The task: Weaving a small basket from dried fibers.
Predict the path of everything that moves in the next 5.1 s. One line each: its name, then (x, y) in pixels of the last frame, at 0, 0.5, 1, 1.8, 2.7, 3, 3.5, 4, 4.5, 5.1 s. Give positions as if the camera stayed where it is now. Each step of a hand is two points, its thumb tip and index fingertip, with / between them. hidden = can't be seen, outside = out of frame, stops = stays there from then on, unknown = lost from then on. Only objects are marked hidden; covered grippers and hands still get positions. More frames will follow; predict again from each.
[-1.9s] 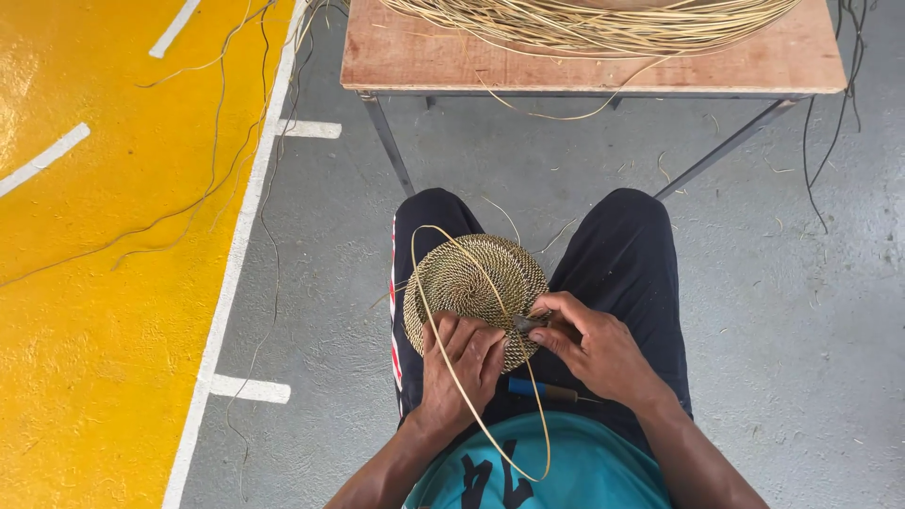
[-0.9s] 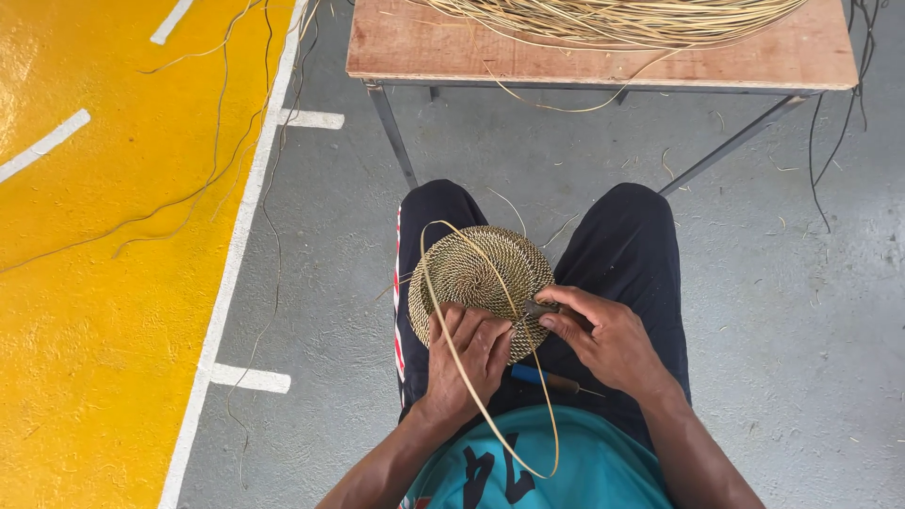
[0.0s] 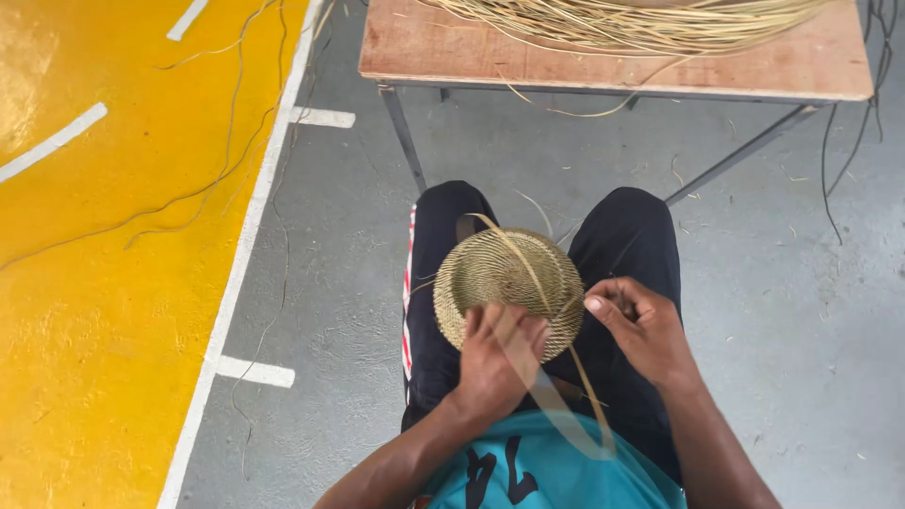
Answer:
small round woven basket: (508, 296) (539, 296) (541, 321) stops
small knife: (619, 303) (636, 300) (627, 322) outside outside outside outside outside outside outside
long dark fiber strand: hidden hidden hidden hidden hidden hidden outside outside outside (208, 95)
left hand: (547, 332)/(543, 321) (598, 345)/(598, 323) (595, 403)/(590, 361) outside/(334, 10) (316, 3)/(310, 9) (324, 9)/outside outside outside outside (106, 137)/(132, 146)
right hand: (587, 306)/(588, 295) (612, 292)/(615, 297) (613, 322)/(625, 327) (674, 15)/outside outside outside outside outside outside outside

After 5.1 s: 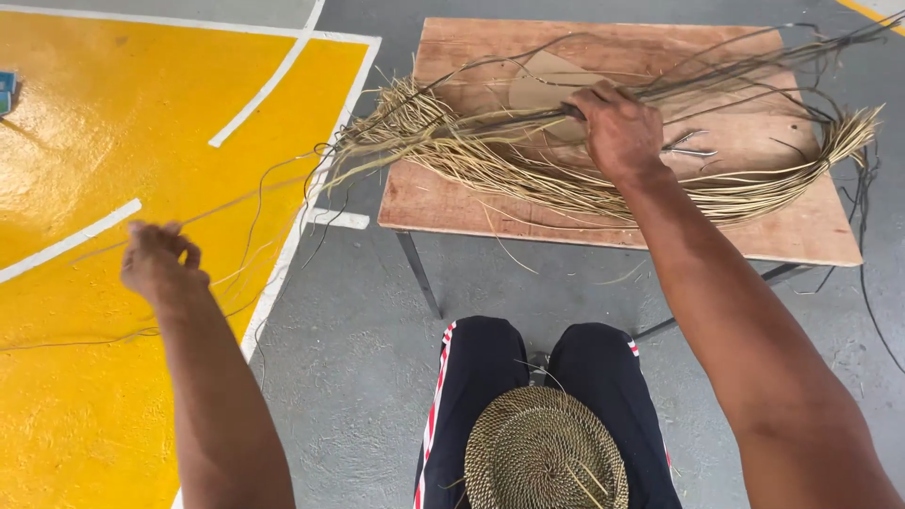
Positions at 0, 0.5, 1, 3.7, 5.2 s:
small knife: (574, 112) (608, 119) (625, 108) (732, 94) (645, 383)
bunch of dark fibers: (601, 106) (616, 117) (628, 104) (635, 87) hidden
long dark fiber strand: (233, 202) (205, 259) (227, 231) (337, 212) (337, 212)
left hand: (128, 226)/(150, 234) outside/(5, 341) (232, 213)/(240, 208) unknown
right hand: (575, 113)/(575, 99) (605, 122)/(601, 110) (613, 115)/(615, 99) (693, 83)/(687, 71) (608, 352)/(594, 331)

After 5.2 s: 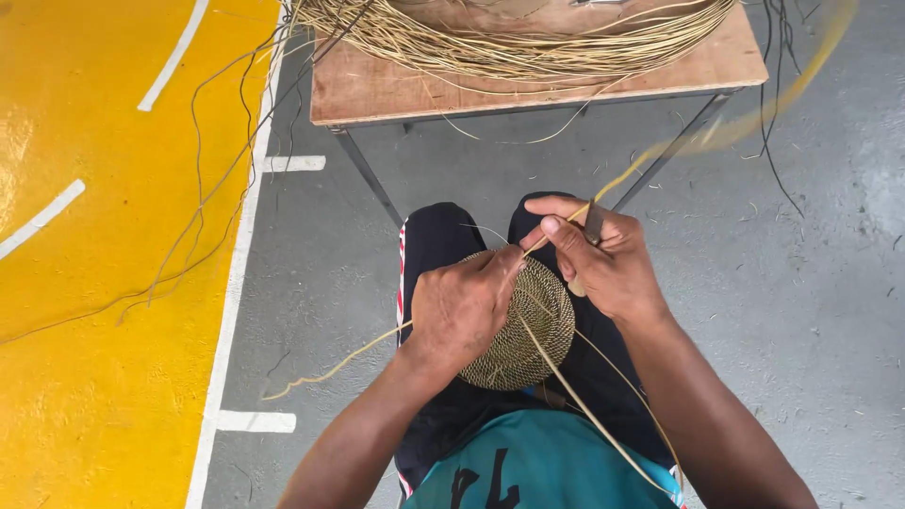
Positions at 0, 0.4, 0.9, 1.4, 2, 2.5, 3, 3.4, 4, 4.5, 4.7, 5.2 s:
small knife: (588, 243) (605, 236) (608, 249) (596, 250) (595, 274) (589, 273) (609, 254) (612, 250) (664, 277) (582, 108) (553, 47) hidden
thick pale fiber strand: (529, 252) (518, 273) (489, 318) (529, 272) (540, 295) (532, 317) (514, 310) (499, 313) (418, 259) (421, 270) (439, 280) (441, 288)
left hand: (517, 263)/(511, 257) (505, 289)/(511, 283) (476, 323)/(472, 298) (526, 279)/(523, 266) (533, 311)/(541, 292) (526, 334)/(540, 326) (508, 327)/(520, 317) (495, 327)/(506, 315) (435, 252)/(430, 243) (442, 260)/(448, 259) (456, 272)/(454, 266) (453, 283)/(452, 269)
right hand: (550, 220)/(536, 206) (574, 211)/(563, 203) (572, 226)/(562, 222) (552, 237)/(548, 228) (583, 243)/(555, 230) (575, 259)/(567, 231) (585, 227)/(569, 210) (590, 220)/(575, 212) (629, 256)/(628, 230) (574, 33)/(553, 21) (559, 51)/(548, 32) (669, 278)/(661, 274)

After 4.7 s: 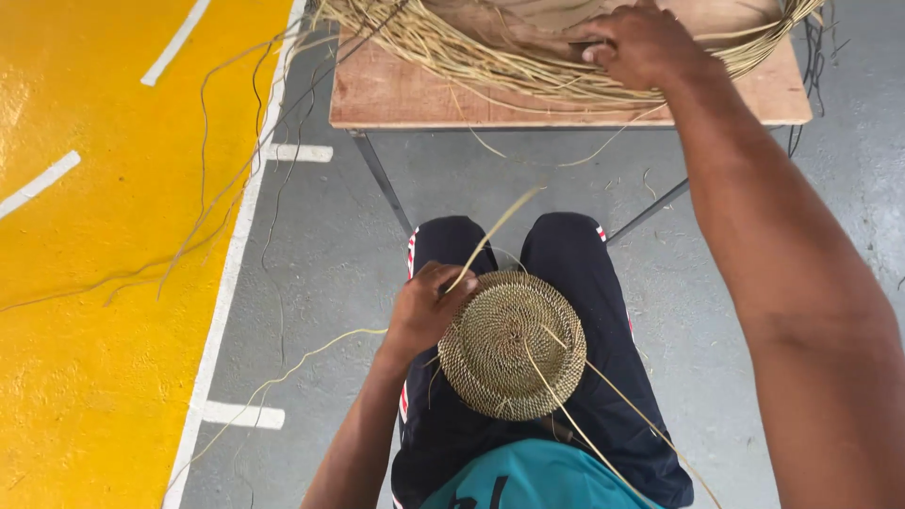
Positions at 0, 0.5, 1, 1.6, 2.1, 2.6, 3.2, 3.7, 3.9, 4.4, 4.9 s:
small knife: (584, 47) hidden hidden (608, 43) (626, 29) (625, 123) (624, 258) (603, 257) (604, 256) (614, 257) (618, 237)
thick pale fiber strand: (451, 287) (453, 296) (483, 345) (472, 268) (502, 264) (527, 268) (547, 250) (565, 264) (562, 267) (554, 276) (550, 259)
left hand: (469, 279)/(467, 273) (466, 292)/(466, 276) (490, 345)/(478, 312) (467, 279)/(468, 269) (502, 271)/(507, 252) (524, 272)/(530, 262) (544, 260)/(546, 257) (559, 272)/(562, 270) (557, 277)/(560, 274) (547, 289)/(554, 285) (545, 271)/(544, 266)
right hand: (590, 51)/(580, 30) (687, 297)/(677, 291) (652, 307)/(648, 294) (608, 40)/(607, 24) (623, 39)/(631, 40) unknown

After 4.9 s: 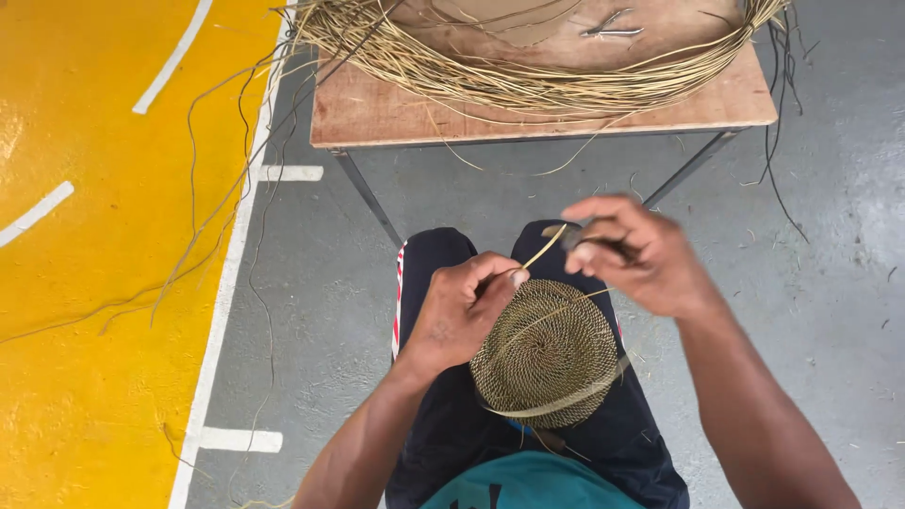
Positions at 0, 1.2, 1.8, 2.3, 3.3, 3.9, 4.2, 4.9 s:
small round woven basket: (544, 353) (544, 353) (544, 353) (544, 353) (484, 347) (463, 368) stops
small knife: (591, 242) (598, 235) (571, 260) (569, 42) hidden hidden hidden hidden
thick pale fiber strand: (525, 267) (521, 286) (519, 286) (473, 287) (455, 316) (463, 321) (466, 331) (445, 309)
thin pale weaving strand: (573, 399) (573, 399) (573, 399) (573, 399) (573, 399) (573, 399) (573, 399) (531, 253)
left hand: (519, 279)/(519, 274) (517, 296)/(520, 293) (512, 299)/(516, 296) (467, 301)/(473, 296) (461, 323)/(450, 321) (474, 325)/(454, 323) (472, 328)/(454, 333) (458, 317)/(454, 309)
right hand: (582, 253)/(574, 213) (593, 236)/(593, 224) (562, 258)/(560, 242) (580, 42)/(579, 38) (537, 301)/(540, 287) (500, 325)/(499, 310) (499, 325)/(495, 309) (496, 334)/(499, 317)

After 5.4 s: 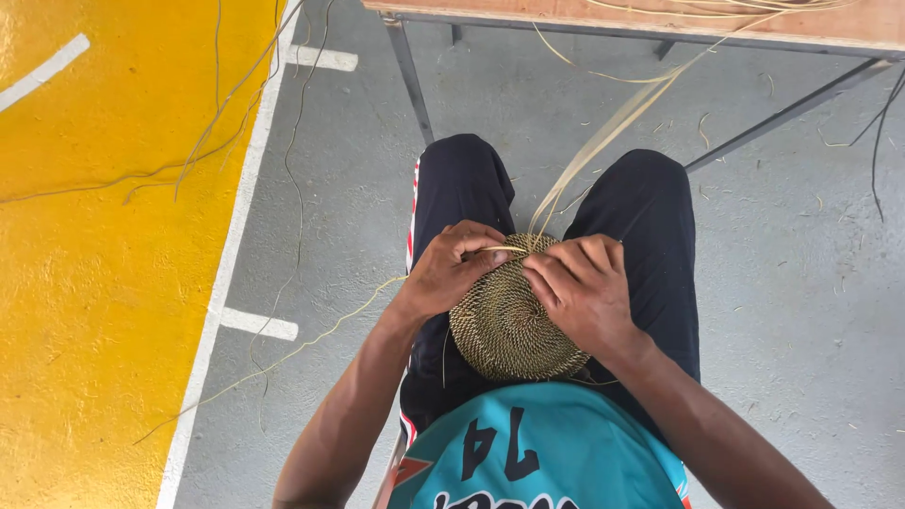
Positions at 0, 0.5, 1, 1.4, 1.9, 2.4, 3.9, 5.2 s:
small round woven basket: (520, 308) (530, 302) (533, 305) (536, 309) (547, 312) (547, 314) (552, 316) (527, 306)
thick pale fiber strand: (488, 249) (490, 251) (495, 253) (495, 271) (508, 297) (508, 294) (522, 291) (501, 262)
thin pale weaving strand: (615, 127) (542, 105) (570, 186) (577, 236) (633, 302) (626, 305) (628, 302) (561, 174)
left hand: (506, 256)/(507, 251) (513, 260)/(513, 248) (515, 258)/(512, 249) (515, 277)/(515, 264) (526, 298)/(525, 283) (526, 295)/(525, 280) (533, 293)/(528, 283) (516, 268)/(512, 260)
right hand: (524, 271)/(528, 263) (525, 310)/(530, 305) (494, 386)/(483, 375) (590, 214)/(588, 184) (567, 264)/(563, 256) (564, 267)/(558, 258) (551, 280)/(553, 276) (540, 304)/(534, 300)

